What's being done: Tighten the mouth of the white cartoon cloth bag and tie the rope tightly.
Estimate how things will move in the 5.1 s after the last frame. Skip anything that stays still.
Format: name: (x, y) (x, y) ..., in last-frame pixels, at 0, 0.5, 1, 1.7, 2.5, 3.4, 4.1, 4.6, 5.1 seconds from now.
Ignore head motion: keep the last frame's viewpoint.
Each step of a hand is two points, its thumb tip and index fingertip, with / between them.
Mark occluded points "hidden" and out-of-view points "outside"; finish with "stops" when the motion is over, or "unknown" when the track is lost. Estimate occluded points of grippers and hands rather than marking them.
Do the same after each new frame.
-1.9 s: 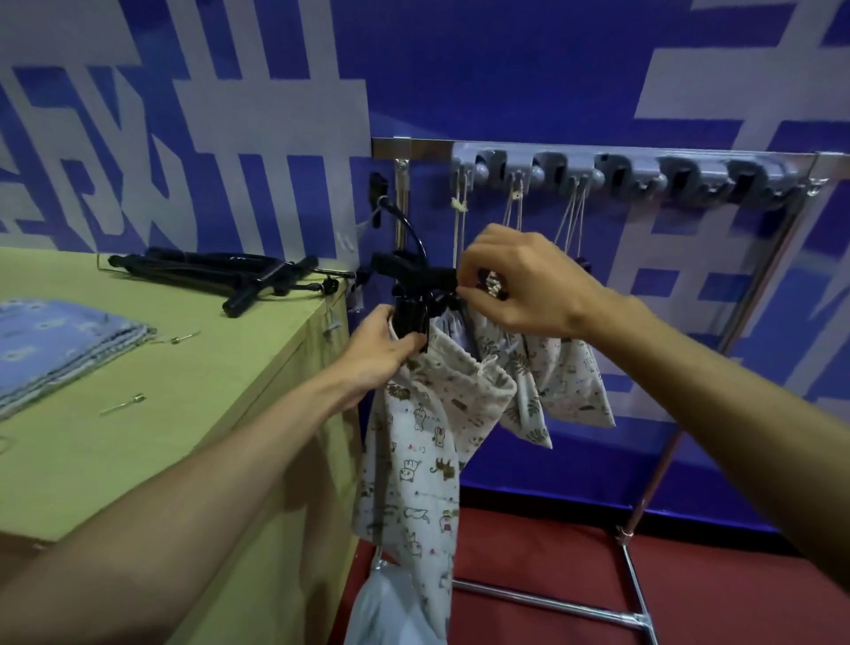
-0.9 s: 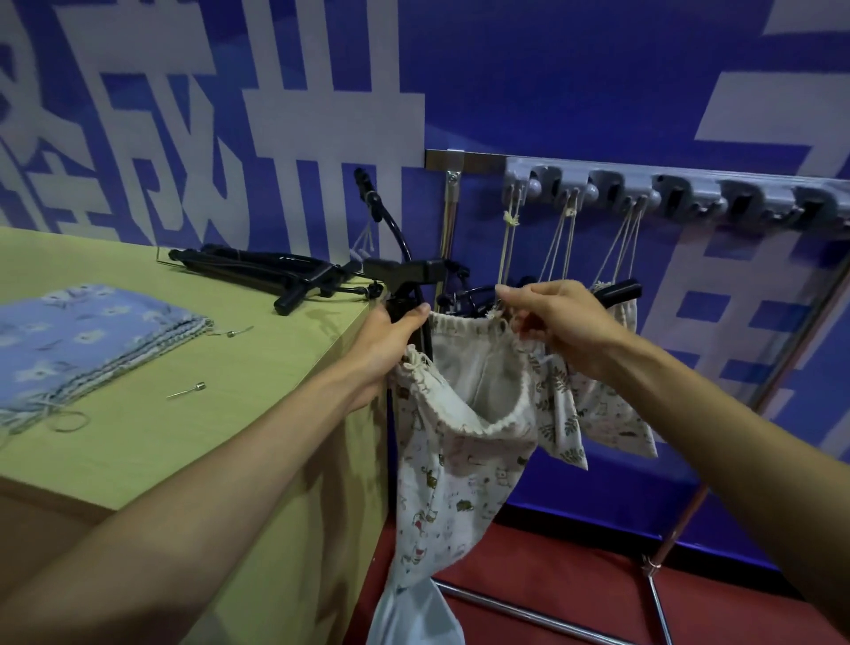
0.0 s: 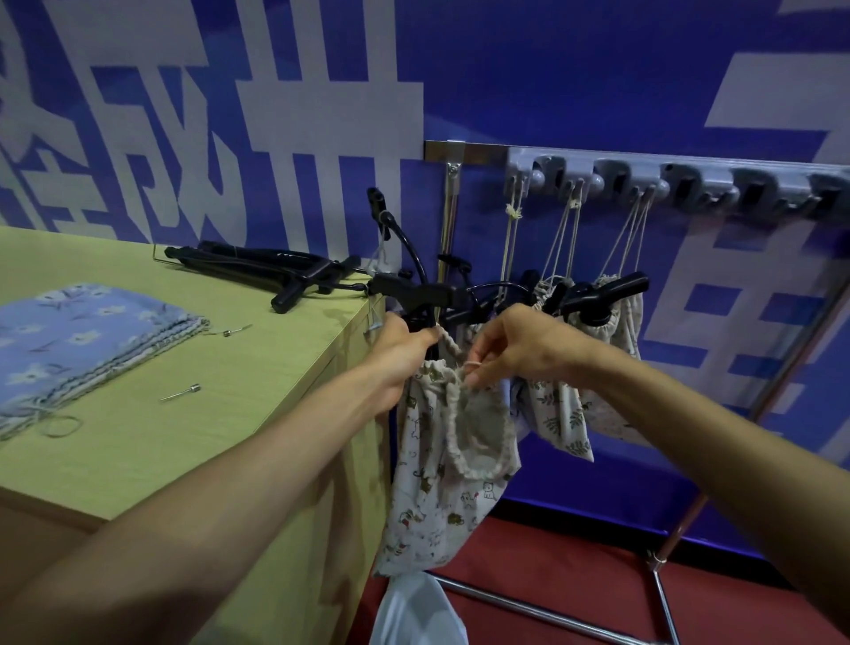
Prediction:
white cartoon-print drawstring bag: (445, 465) (425, 465) (399, 449) (422, 463) (484, 450) (644, 506) (792, 449) (738, 363) (704, 371)
black pump-like folding stand: (418, 322) (408, 320) (398, 318) (395, 312) (422, 236) (621, 292) (644, 339) (649, 312) (635, 309)
left hand: (444, 323)/(428, 321) (421, 322)/(410, 318) (403, 322)/(389, 308) (399, 326)/(408, 325) (485, 281)/(476, 280) (624, 309)/(635, 316) (766, 269)/(764, 286) (721, 206)/(729, 220) (696, 233)/(697, 246)
right hand: (461, 386)/(467, 377) (424, 387)/(441, 395) (439, 365)/(443, 375) (412, 312)/(413, 307) (460, 207)/(462, 226) (637, 223)/(645, 221) (799, 255)/(799, 259) (749, 190)/(746, 184) (727, 218)/(731, 216)

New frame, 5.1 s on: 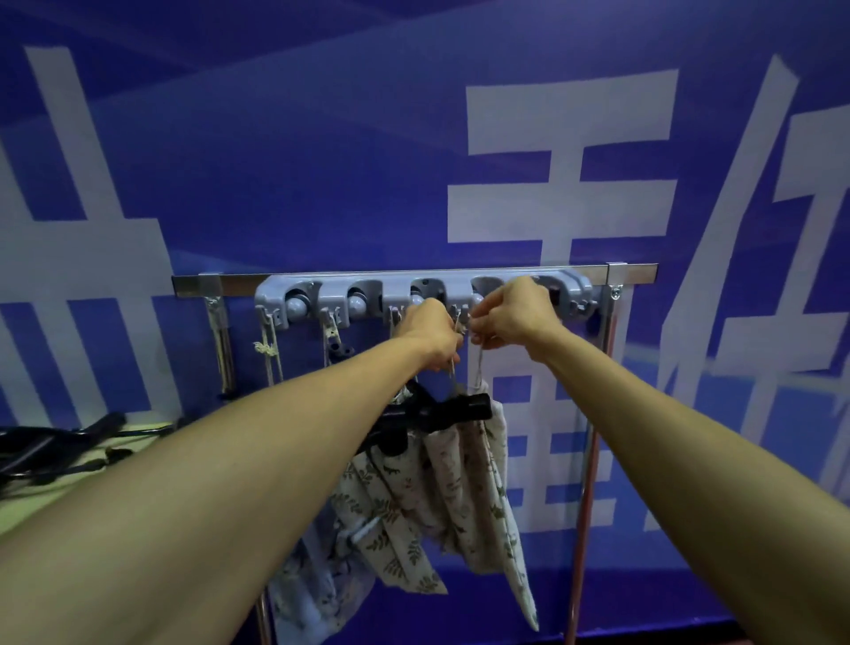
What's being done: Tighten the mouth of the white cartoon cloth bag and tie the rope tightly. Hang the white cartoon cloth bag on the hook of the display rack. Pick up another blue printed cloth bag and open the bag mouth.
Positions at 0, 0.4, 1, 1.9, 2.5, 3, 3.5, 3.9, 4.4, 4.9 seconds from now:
white cartoon-print drawstring bag: (489, 492) (478, 506) stops
left hand: (454, 343)/(458, 355) (381, 328)/(398, 336) outside outside outside outside outside outside outside outside
right hand: (474, 326)/(474, 325) (464, 303)/(448, 304) outside outside outside outside outside outside outside/(132, 324) outside/(19, 520)

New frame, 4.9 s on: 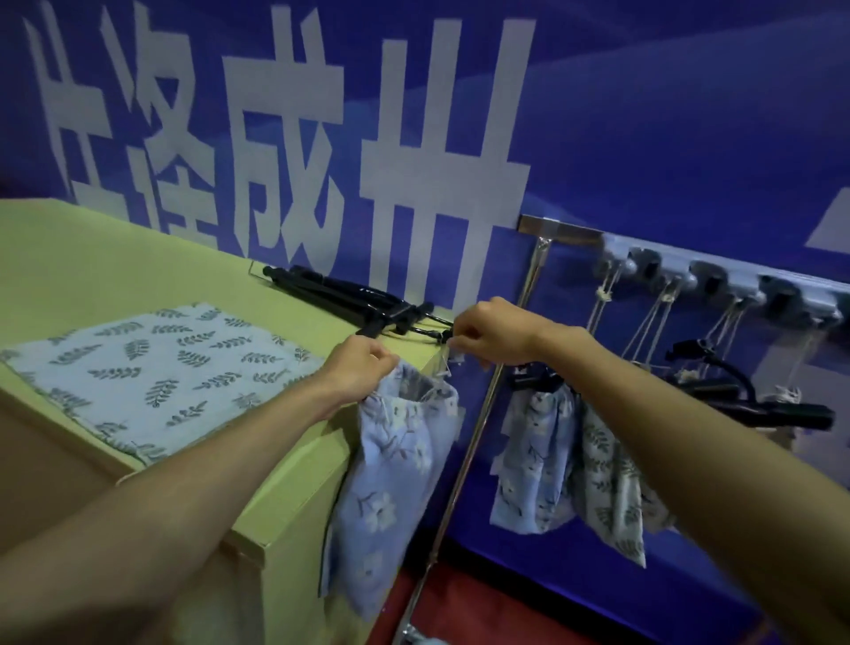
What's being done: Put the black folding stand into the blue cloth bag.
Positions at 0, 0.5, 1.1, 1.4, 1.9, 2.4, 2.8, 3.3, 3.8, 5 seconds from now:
blue floral drawstring bag: (392, 479) (388, 437) (389, 429) (391, 425) (412, 401) (411, 390) (440, 410) (472, 441) (453, 418) (496, 476)
black pump-like folding stand: (332, 298) (334, 296) (342, 278) (356, 219) (474, 119) (533, 240) (591, 262) (593, 252) (600, 321) (624, 458)
left hand: (396, 355)/(397, 372) (382, 351)/(374, 369) (381, 347)/(379, 365) (373, 337)/(382, 352) (361, 263)/(376, 286) (397, 184)/(356, 126) (447, 167)/(470, 87) (486, 231)/(503, 236) (423, 284)/(438, 286) (508, 343)/(532, 335)
right hand: (448, 338)/(465, 354) (370, 307)/(382, 302) (362, 288)/(377, 294) (392, 244)/(406, 248) (534, 234)/(558, 212) (595, 346)/(607, 327) (629, 370)/(638, 347) (612, 361)/(618, 336) (649, 420)/(650, 395) (681, 462)/(662, 441)

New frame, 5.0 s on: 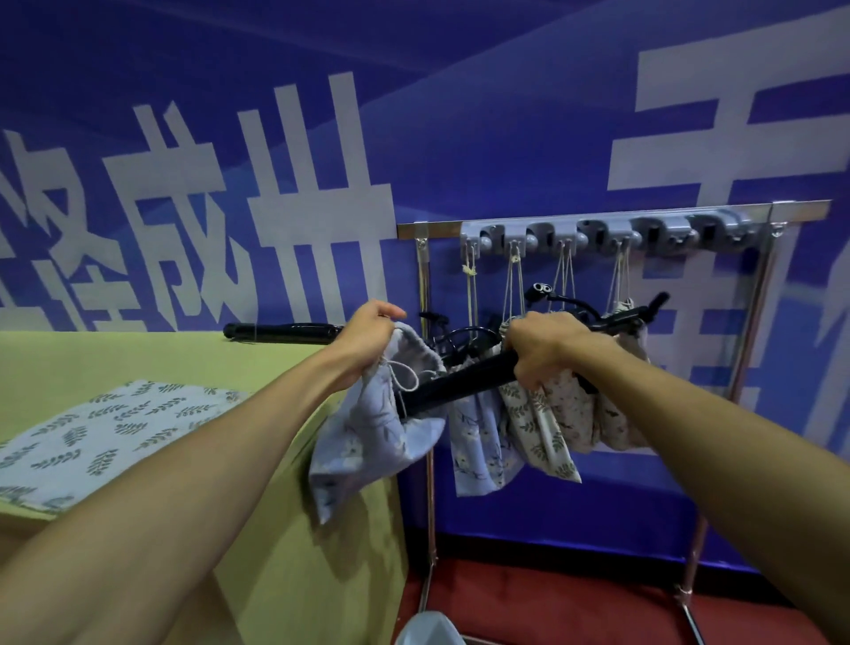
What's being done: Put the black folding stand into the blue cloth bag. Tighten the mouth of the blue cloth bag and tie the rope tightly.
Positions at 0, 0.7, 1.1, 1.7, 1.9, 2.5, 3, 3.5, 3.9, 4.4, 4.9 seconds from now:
blue floral drawstring bag: (372, 426) (399, 442) (405, 478) (390, 488) (385, 481) (374, 464) (367, 480) (372, 473) (376, 466) (415, 489) (444, 463)
black pump-like folding stand: (462, 382) (444, 351) (428, 356) (374, 352) (368, 361) (339, 373) (334, 374) (337, 376) (343, 381) (376, 369) (450, 328)
left hand: (382, 327)/(400, 316) (417, 340)/(435, 326) (424, 349)/(446, 358) (381, 359)/(386, 360) (372, 373)/(374, 368) (355, 380)/(352, 366) (349, 379)/(347, 369) (352, 384)/(348, 374) (362, 390)/(357, 389) (367, 363)/(368, 390) (468, 334)/(462, 340)
right hand: (532, 377)/(521, 367) (457, 367)/(443, 315) (435, 354)/(421, 327) (384, 356)/(423, 383) (380, 391)/(394, 407) (398, 411)/(391, 408) (381, 397)/(381, 391) (391, 394)/(388, 396) (363, 361)/(363, 364) (386, 326)/(385, 328) (457, 270)/(444, 263)

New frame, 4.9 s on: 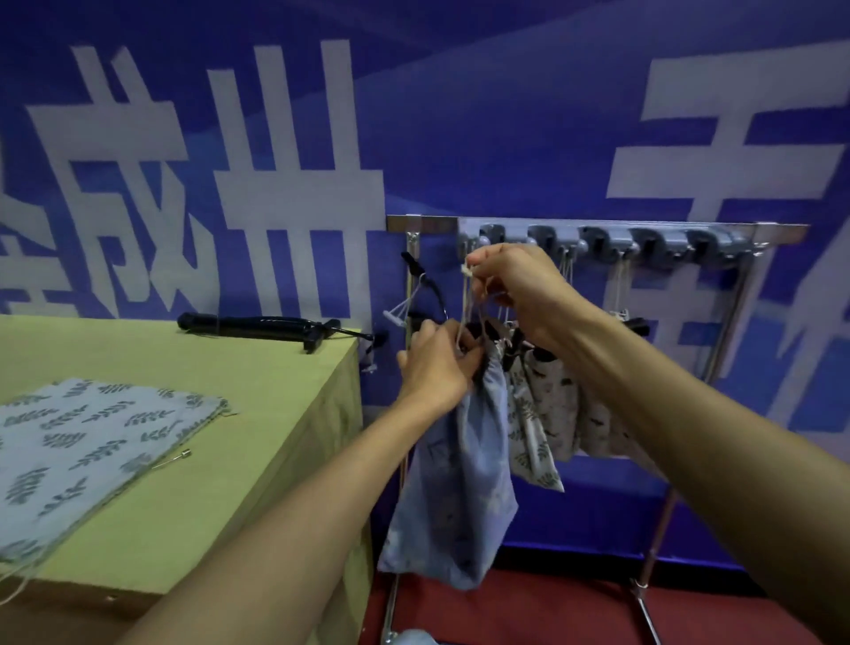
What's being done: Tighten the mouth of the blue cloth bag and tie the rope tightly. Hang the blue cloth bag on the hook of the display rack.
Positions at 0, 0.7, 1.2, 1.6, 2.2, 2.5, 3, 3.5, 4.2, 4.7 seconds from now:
blue floral drawstring bag: (454, 485) (530, 509) (561, 485) (669, 564) (756, 512) (702, 429) (651, 409) (658, 409) hidden hidden
black pump-like folding stand: (458, 335) (585, 346) (592, 333) (697, 355) (788, 369) (725, 315) (679, 310) (678, 319) hidden hidden
white leaf-print drawstring bag: (80, 446) (80, 446) (80, 446) (80, 446) (80, 446) (80, 446) (80, 446) (80, 446) (80, 446) (16, 457)
left hand: (479, 343)/(470, 349) (574, 327)/(572, 341) (600, 343)/(599, 319) (677, 257)/(698, 266) (744, 317)/(758, 328) (703, 270)/(708, 282) (653, 261)/(660, 271) (629, 273)/(641, 269) (209, 362)/(228, 358) (152, 451)/(135, 453)
right hand: (476, 273)/(465, 266) (579, 266)/(583, 241) (611, 223)/(609, 201) (700, 246)/(700, 220) (763, 310)/(772, 307) (720, 268)/(730, 266) (693, 252)/(690, 260) (715, 268)/(695, 263) (291, 360)/(289, 360) (171, 456)/(180, 445)

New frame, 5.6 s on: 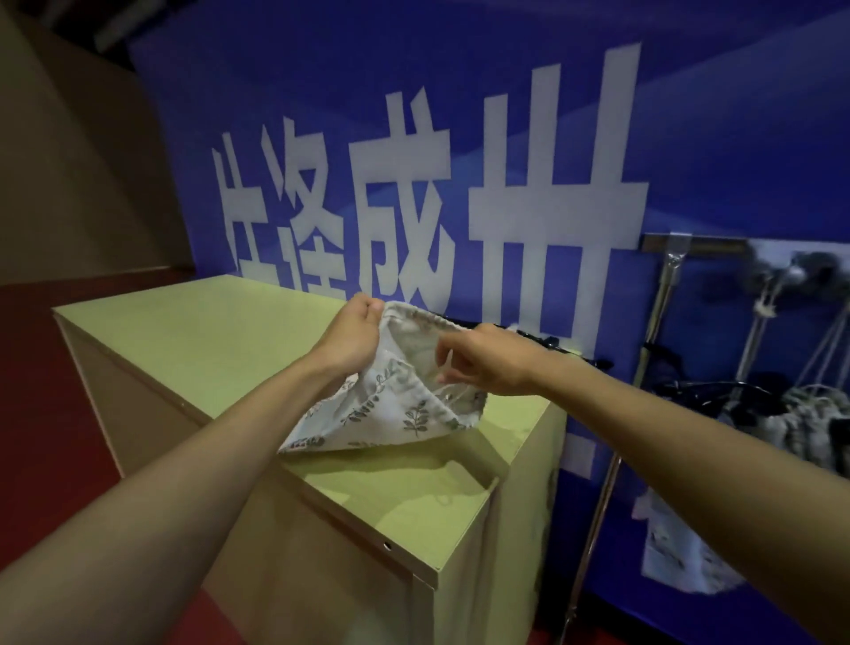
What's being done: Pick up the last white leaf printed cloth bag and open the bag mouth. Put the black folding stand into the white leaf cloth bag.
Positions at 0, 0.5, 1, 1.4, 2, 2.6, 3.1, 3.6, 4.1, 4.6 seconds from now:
white leaf-print drawstring bag: (385, 399) (409, 415) (408, 394) (408, 384) (405, 385) (462, 376) (474, 393) (509, 412) (513, 457) (406, 444)
black pump-like folding stand: (531, 340) (531, 340) (477, 331) (475, 335) (495, 289) (540, 278) (550, 352) (553, 372) (539, 361) (473, 389)
left hand: (374, 295)/(386, 312) (418, 355)/(413, 374) (421, 353)/(417, 375) (422, 351)/(418, 372) (423, 348)/(429, 362) (446, 297)/(446, 309) (459, 277)/(460, 294) (509, 299)/(511, 309) (516, 318)/(528, 325) (467, 402)/(451, 381)
right hand: (438, 374)/(438, 362) (498, 345)/(495, 347) (501, 343)/(509, 325) (498, 346)/(511, 335) (518, 323)/(529, 296) (632, 359)/(611, 332) (655, 396)/(632, 377) (637, 400)/(627, 388) (556, 406)/(541, 362) (473, 398)/(475, 365)

